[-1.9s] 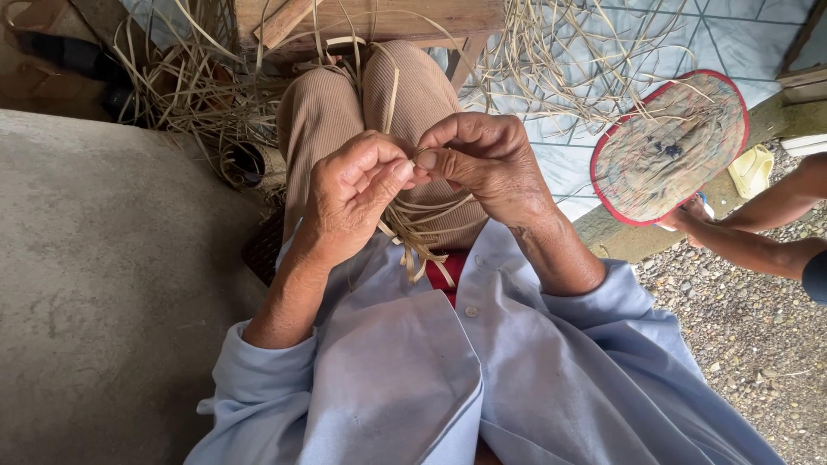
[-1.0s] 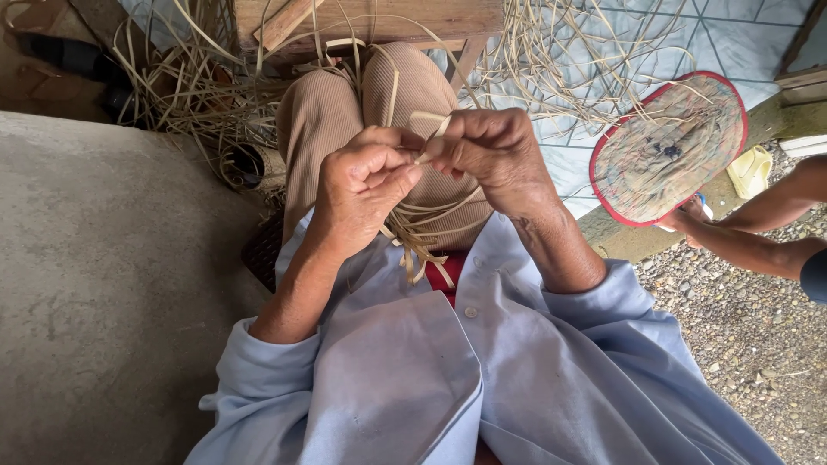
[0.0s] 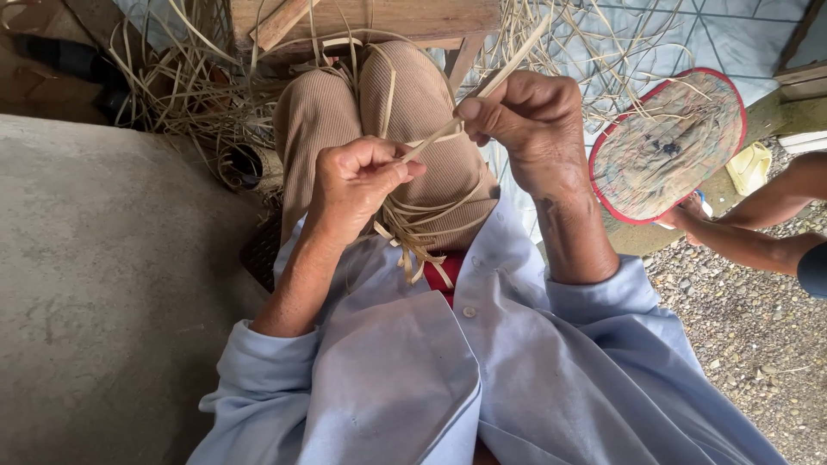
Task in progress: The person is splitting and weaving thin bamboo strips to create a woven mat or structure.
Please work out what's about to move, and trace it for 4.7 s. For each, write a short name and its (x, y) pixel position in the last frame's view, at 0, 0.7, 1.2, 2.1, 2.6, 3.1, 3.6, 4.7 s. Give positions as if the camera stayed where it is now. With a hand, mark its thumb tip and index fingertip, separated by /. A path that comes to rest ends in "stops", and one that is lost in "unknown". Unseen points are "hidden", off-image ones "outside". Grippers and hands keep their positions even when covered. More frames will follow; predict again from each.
single thin bamboo strip: (459, 119) (489, 112) (399, 16) (364, 114) (365, 136) (369, 154) (365, 169) hidden
left hand: (406, 173)/(396, 182) (410, 160)/(401, 166) (286, 146)/(279, 137) (347, 72)/(338, 88) (355, 111)/(353, 121) (362, 136)/(361, 138) (370, 149)/(365, 140) (365, 148)/(362, 149)
right hand: (467, 112)/(476, 116) (512, 91)/(522, 101) (522, 51)/(526, 43) (410, 154)/(397, 149) (399, 194)/(401, 192) (398, 206)/(399, 203) (393, 203)/(379, 198) outside/(512, 6)

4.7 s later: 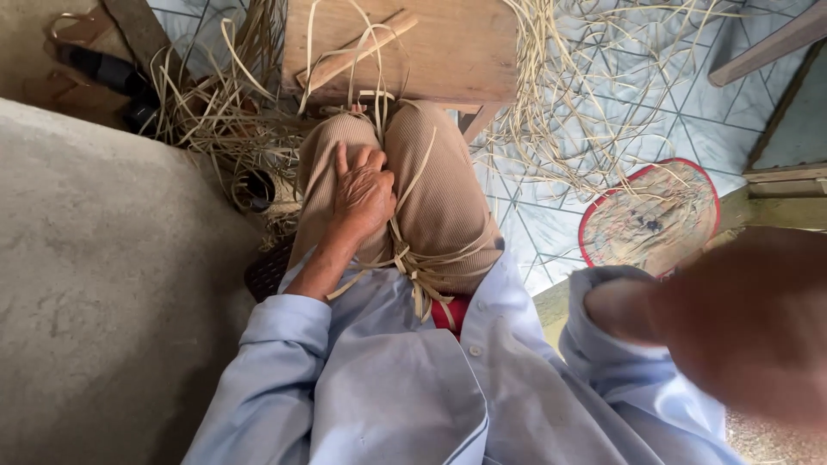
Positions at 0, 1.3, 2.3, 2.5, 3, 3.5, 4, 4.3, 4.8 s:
bunch of long bamboo strips: hidden hidden (401, 94) (345, 114) (340, 111) (340, 100) (148, 87) (441, 114) (394, 183)
left hand: (385, 190)/(383, 191) (379, 179)/(379, 174) (229, 51)/(236, 45) (310, 87)/(313, 80) (387, 152)/(381, 146) (336, 126)/(322, 128) (136, 131)/(148, 133) (422, 170)/(417, 165) (285, 110)/(308, 121)
right hand: (584, 121)/(566, 122) outside (585, 95)/(580, 84) (559, 96)/(561, 61) (348, 125)/(352, 124) (338, 157)/(328, 134) (434, 44)/(456, 6) (440, 120)/(428, 134) (455, 196)/(446, 209)

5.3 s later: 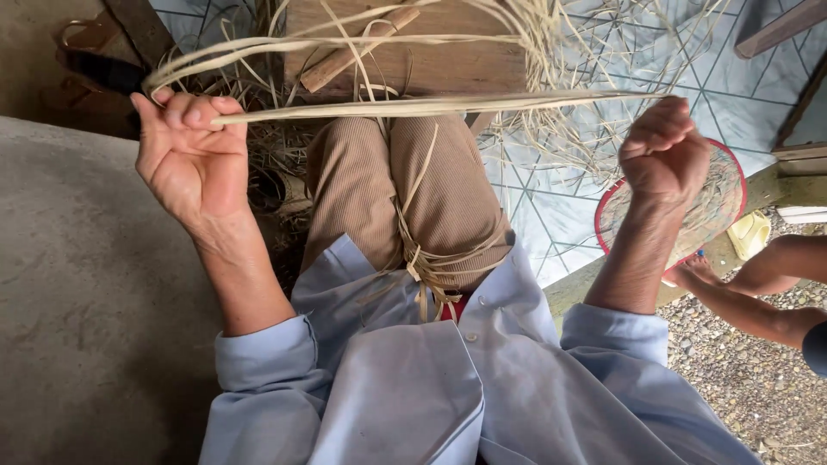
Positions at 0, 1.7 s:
left hand: (138, 104)/(157, 99) (443, 156)/(481, 186)
right hand: (668, 110)/(691, 103) (593, 205)/(570, 189)

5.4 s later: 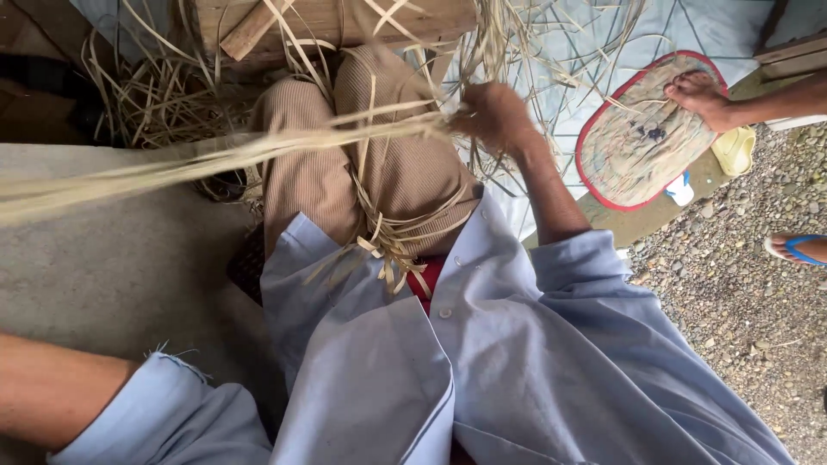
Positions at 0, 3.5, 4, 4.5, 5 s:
bunch of long bamboo strips: (258, 150) (273, 141) (165, 81) (254, 149) (287, 136)
flat wooden stick tool: (257, 23) (257, 23) (257, 23) (257, 23) outside
right hand: (453, 127)/(460, 117) (636, 57)/(627, 71) (288, 85)/(262, 79) (303, 128)/(288, 123) (325, 136)/(302, 123)

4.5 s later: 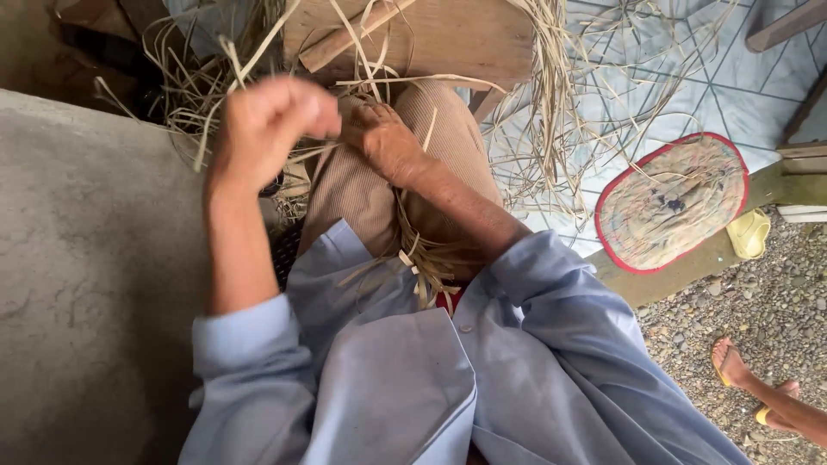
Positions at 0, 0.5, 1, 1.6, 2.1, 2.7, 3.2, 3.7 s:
bunch of long bamboo strips: (310, 151) (338, 143) (334, 95) (370, 85) (375, 92) (322, 83) (429, 148) (401, 137)
flat wooden stick tool: (355, 32) (378, 18) (253, 74) (201, 114) (283, 101) (460, 79) (402, 53) hidden
left hand: (312, 98)/(325, 110) (316, 55)/(323, 44) (216, 88)/(223, 85) (266, 186)/(265, 161) (342, 122)/(351, 137) (468, 90)/(445, 113) (416, 33)/(407, 63) (363, 43)/(343, 78)
right hand: (354, 139)/(341, 132) (373, 150)/(355, 135) (382, 113)/(377, 121) (413, 114)/(418, 131) (412, 130)/(432, 147) (438, 142)/(439, 149) (468, 174)/(461, 195) (518, 192)/(514, 212)

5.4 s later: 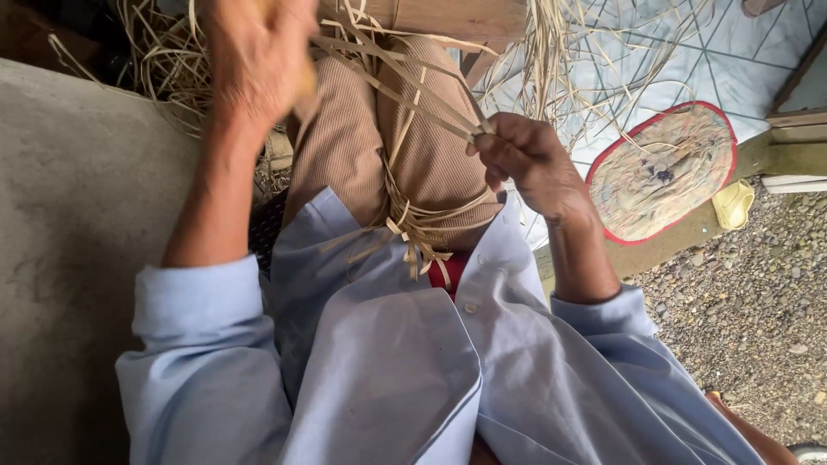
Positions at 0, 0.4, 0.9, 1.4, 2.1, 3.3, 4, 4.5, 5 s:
bunch of long bamboo strips: (401, 88) (422, 91) (428, 99) (472, 44) (296, 97) (390, 52) (421, 105) (369, 116) (341, 80)
flat wooden stick tool: hidden (480, 52) (357, 14) (260, 12) (370, 82) (281, 40) (365, 17) (429, 38) (489, 58)
right hand: (483, 143)/(477, 154) (459, 136)/(451, 135) (490, 168)/(482, 183) (565, 134)/(547, 131) (437, 136)/(431, 150) (490, 163)/(487, 182) (445, 159)/(453, 182) (451, 193)/(447, 208) (457, 159)/(458, 171)

